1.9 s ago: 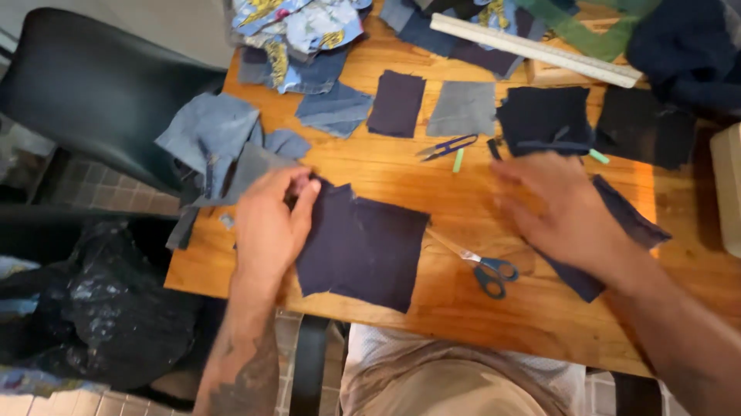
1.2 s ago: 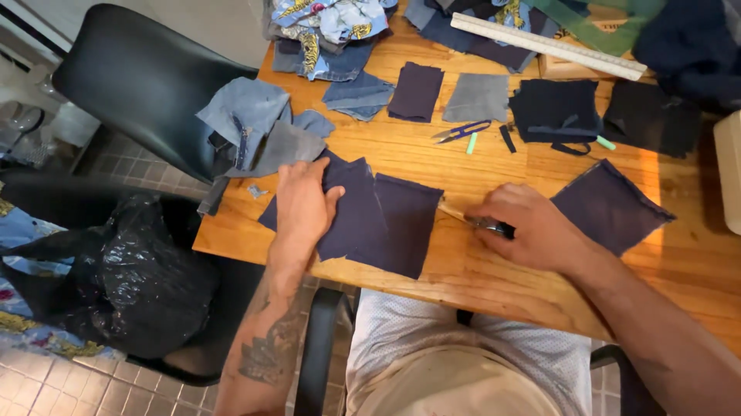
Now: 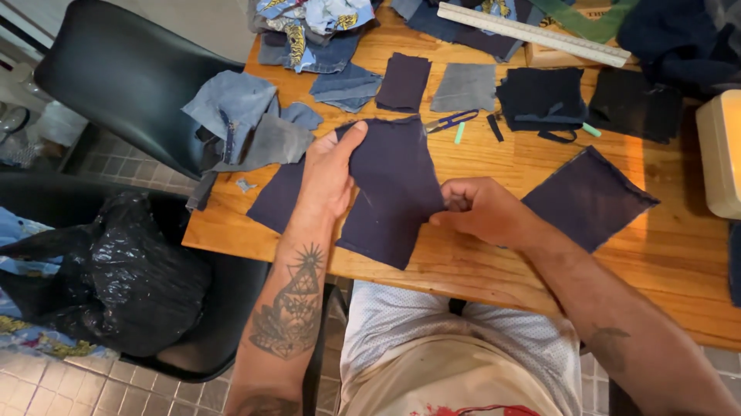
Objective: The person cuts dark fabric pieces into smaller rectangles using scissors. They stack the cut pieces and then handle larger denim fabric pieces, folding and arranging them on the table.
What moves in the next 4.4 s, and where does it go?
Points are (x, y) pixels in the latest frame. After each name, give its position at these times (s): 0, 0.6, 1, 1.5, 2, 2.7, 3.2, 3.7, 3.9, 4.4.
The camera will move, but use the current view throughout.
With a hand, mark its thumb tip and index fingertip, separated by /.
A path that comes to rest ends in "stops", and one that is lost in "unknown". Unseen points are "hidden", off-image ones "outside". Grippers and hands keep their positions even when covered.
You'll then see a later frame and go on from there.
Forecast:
long dark purple fabric piece: (388, 173) (466, 154) (468, 206) (496, 227) (506, 244) (488, 218) (484, 219) (484, 221) (482, 226) (480, 196)
left hand: (368, 124)/(370, 129) (431, 178)/(422, 146) (417, 188)/(421, 204) (433, 216)/(439, 222) (439, 236)/(437, 249) (466, 238)/(467, 247) (456, 234)/(459, 248) (450, 227)/(456, 242) (457, 215)/(454, 225) (454, 161)/(449, 174)
right hand: (436, 220)/(439, 214) (519, 137)/(518, 115) (516, 186)/(522, 168) (569, 183)/(560, 182) (574, 194)/(568, 205) (480, 232)/(485, 231) (474, 238)/(477, 233) (474, 248)/(468, 238) (493, 228)/(508, 185) (490, 196)/(529, 197)

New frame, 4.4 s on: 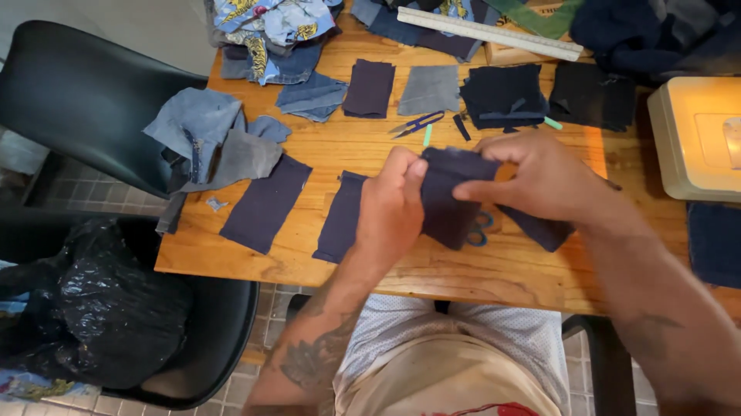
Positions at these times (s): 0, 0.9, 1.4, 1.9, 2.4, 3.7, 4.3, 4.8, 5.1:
blue-handled scissors: (472, 228) (472, 228) (472, 228) (472, 228) (472, 228) (472, 228) (472, 228) (460, 215) (463, 217)
long dark purple fabric piece: (452, 194) (453, 181) (455, 184) (464, 174) (464, 175) (465, 184) (425, 143) (405, 95) (404, 80)
left hand: (418, 163)/(415, 176) (450, 162)/(443, 167) (441, 173)/(440, 160) (443, 165)/(450, 169) (460, 185)/(459, 157) (435, 179)/(431, 172) (422, 172)/(419, 131) (395, 121)/(382, 94) (399, 116)/(382, 85)
right hand: (457, 195)/(494, 193) (448, 181)/(456, 127) (477, 147)/(475, 135) (496, 134)/(495, 125) (496, 142)/(495, 133) (497, 134)/(496, 126) (488, 186)/(488, 176) (478, 238)/(454, 214) (473, 236)/(455, 202)

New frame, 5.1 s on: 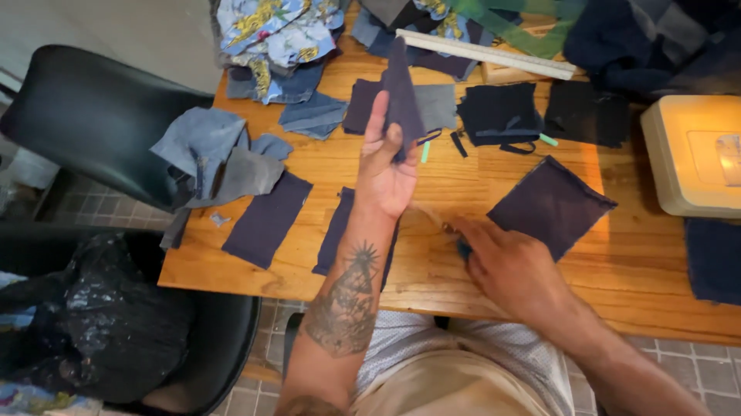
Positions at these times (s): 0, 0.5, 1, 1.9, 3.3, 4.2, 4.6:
blue-handled scissors: (455, 235) (491, 239) (469, 233) (473, 188) (490, 175) (503, 146) (532, 117)
long dark purple fabric piece: (402, 98) (407, 97) (412, 95) (438, 107) (446, 120) (459, 118) (473, 139)
left hand: (397, 132)/(381, 103) (403, 133)/(386, 96) (408, 132)/(390, 95) (433, 137)/(396, 78) (459, 165)/(415, 74) (472, 171)/(430, 72) (475, 177)/(449, 89)
right hand: (471, 250)/(453, 216) (511, 291)/(482, 242) (500, 278)/(465, 241) (495, 237)/(479, 216) (510, 221)/(481, 178) (519, 194)/(491, 156) (533, 172)/(516, 124)

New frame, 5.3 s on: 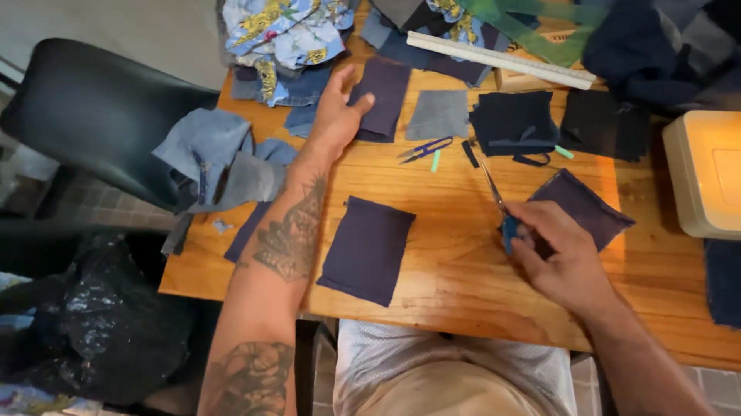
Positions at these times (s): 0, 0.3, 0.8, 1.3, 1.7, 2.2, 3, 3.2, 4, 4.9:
blue-handled scissors: (502, 210) (504, 211) (484, 242) stops
long dark purple fabric piece: (382, 98) (383, 105) (396, 112) (387, 112) stops
hemmed dark purple fabric rectangle: (367, 251) (367, 251) (367, 251) (372, 248) (382, 210) (404, 213) (393, 205) (392, 221) (328, 263) (326, 259)
hemmed dark purple fabric square: (582, 208) (582, 208) (582, 208) (557, 223) (560, 182) (448, 266) (413, 207) (407, 220) (331, 262) (338, 259)
narrow dark purple fabric strip: (245, 233) (245, 233) (245, 233) (245, 233) (245, 233) (245, 233) (245, 233) (245, 233) (245, 233) (339, 237)
left hand: (371, 95)/(353, 66) (377, 104)/(363, 75) (386, 122)/(370, 73) (358, 220)/(365, 192) (365, 182)/(368, 172) (408, 158)/(400, 181) (439, 195)/(432, 167) (412, 182)/(418, 164) (339, 214)/(330, 217) (342, 246)/(341, 214)
right hand: (515, 239)/(507, 210) (514, 238)/(509, 207) (503, 269)/(491, 253) (585, 201)/(587, 201) (583, 168)/(576, 161) (446, 246)/(441, 245) (439, 160)/(443, 156) (444, 170)/(429, 148) (383, 208)/(388, 205) (348, 221)/(339, 191)

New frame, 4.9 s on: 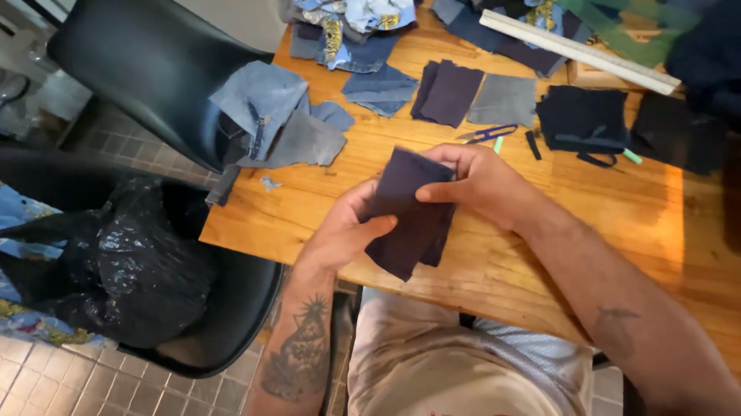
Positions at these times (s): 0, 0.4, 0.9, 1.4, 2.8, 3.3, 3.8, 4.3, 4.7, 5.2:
narrow dark purple fabric strip: (408, 214) (420, 214) (411, 218) (401, 189) (414, 219) (419, 215) (434, 213) (516, 208) (520, 207) (457, 215)
left hand: (403, 224)/(407, 192) (407, 239)/(391, 220) (393, 246)/(368, 234) (359, 200)/(355, 202) (388, 259)/(373, 265) (381, 252)/(370, 252) (374, 194)/(379, 173) (446, 187)/(464, 184) (486, 208)/(504, 192) (404, 182)/(427, 153)
right hand: (414, 200)/(407, 168) (436, 171)/(442, 170) (424, 172)/(429, 170) (457, 166)/(462, 162) (444, 171)/(444, 154) (457, 174)/(453, 151) (490, 229)/(493, 213) (576, 231)/(582, 214) (556, 229)/(583, 199) (501, 220)/(498, 207)

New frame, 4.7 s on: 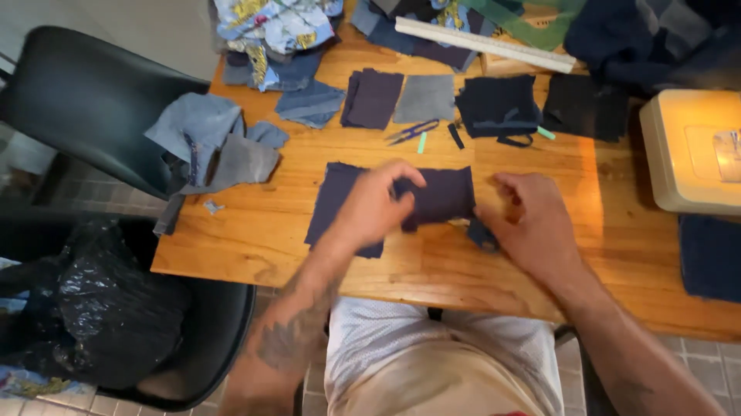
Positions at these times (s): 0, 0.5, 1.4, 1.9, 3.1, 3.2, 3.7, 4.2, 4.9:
narrow dark purple fabric strip: (434, 194) (378, 210) (344, 203) (340, 202) (345, 213) (346, 214) (342, 211) stops
left hand: (409, 199)/(423, 182) (322, 187)/(338, 156) (328, 187)/(316, 179) (320, 186)/(318, 174) (326, 199)/(312, 182) (328, 198)/(313, 181) (323, 194)/(313, 176) (331, 193)/(322, 179) (332, 195)/(328, 183)
right hand: (478, 210)/(498, 178) (429, 209)/(425, 197) (384, 198)/(394, 181) (475, 243)/(471, 211) (468, 236)/(478, 237) (431, 243)/(412, 217) (429, 228)/(385, 227) (429, 233)/(390, 234) (422, 227)/(385, 235)

